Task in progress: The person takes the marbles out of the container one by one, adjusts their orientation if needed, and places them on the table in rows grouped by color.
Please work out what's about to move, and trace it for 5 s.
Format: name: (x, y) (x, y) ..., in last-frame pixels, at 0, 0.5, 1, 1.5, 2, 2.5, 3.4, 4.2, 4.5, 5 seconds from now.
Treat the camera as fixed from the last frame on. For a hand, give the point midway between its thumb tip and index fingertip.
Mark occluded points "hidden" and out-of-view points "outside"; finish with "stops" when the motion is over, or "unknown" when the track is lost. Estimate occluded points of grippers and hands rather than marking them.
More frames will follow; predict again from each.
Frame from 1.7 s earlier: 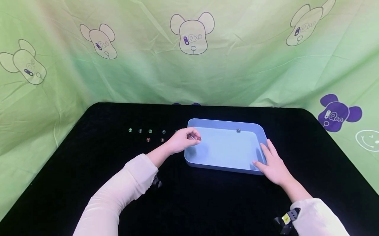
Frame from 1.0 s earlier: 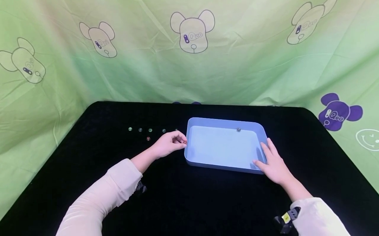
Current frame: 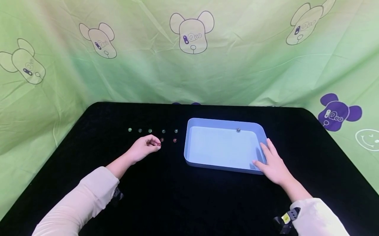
red glass marble: (159, 145) (149, 144) (140, 141) stops
left hand: (170, 146) (160, 145) (151, 142) (147, 140) (148, 139) (148, 140) (147, 135) (173, 132) (184, 132) (203, 130)

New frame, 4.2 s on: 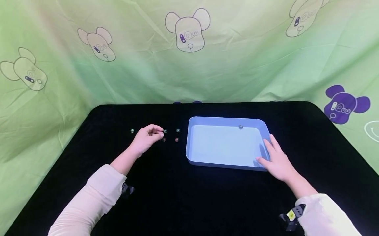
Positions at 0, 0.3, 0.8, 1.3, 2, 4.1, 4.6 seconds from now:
left hand: (173, 133) (185, 132) (204, 129) (217, 127) (229, 124) (252, 125) (250, 128)

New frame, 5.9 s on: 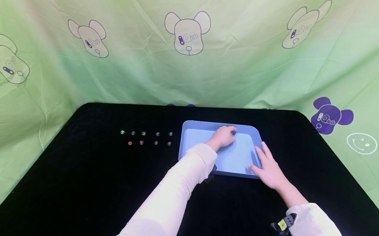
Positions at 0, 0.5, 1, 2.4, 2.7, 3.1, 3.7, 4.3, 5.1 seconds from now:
dark glass marble: (233, 133) (233, 133) (232, 134) (224, 135) (223, 135) (219, 137) (201, 136) (185, 139) (156, 140)
left hand: (245, 134) (245, 134) (244, 135) (234, 136) (233, 135) (229, 137) (212, 137) (196, 139) (168, 141)

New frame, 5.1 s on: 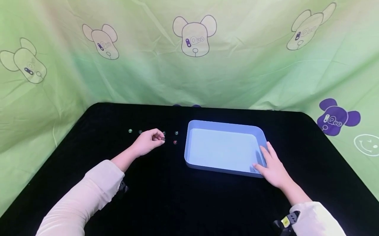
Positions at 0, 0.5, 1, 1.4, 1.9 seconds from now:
dark glass marble: (163, 139) (144, 138) (129, 139) (126, 140) hidden
left hand: (174, 140) (155, 140) (140, 140) (136, 141) unknown

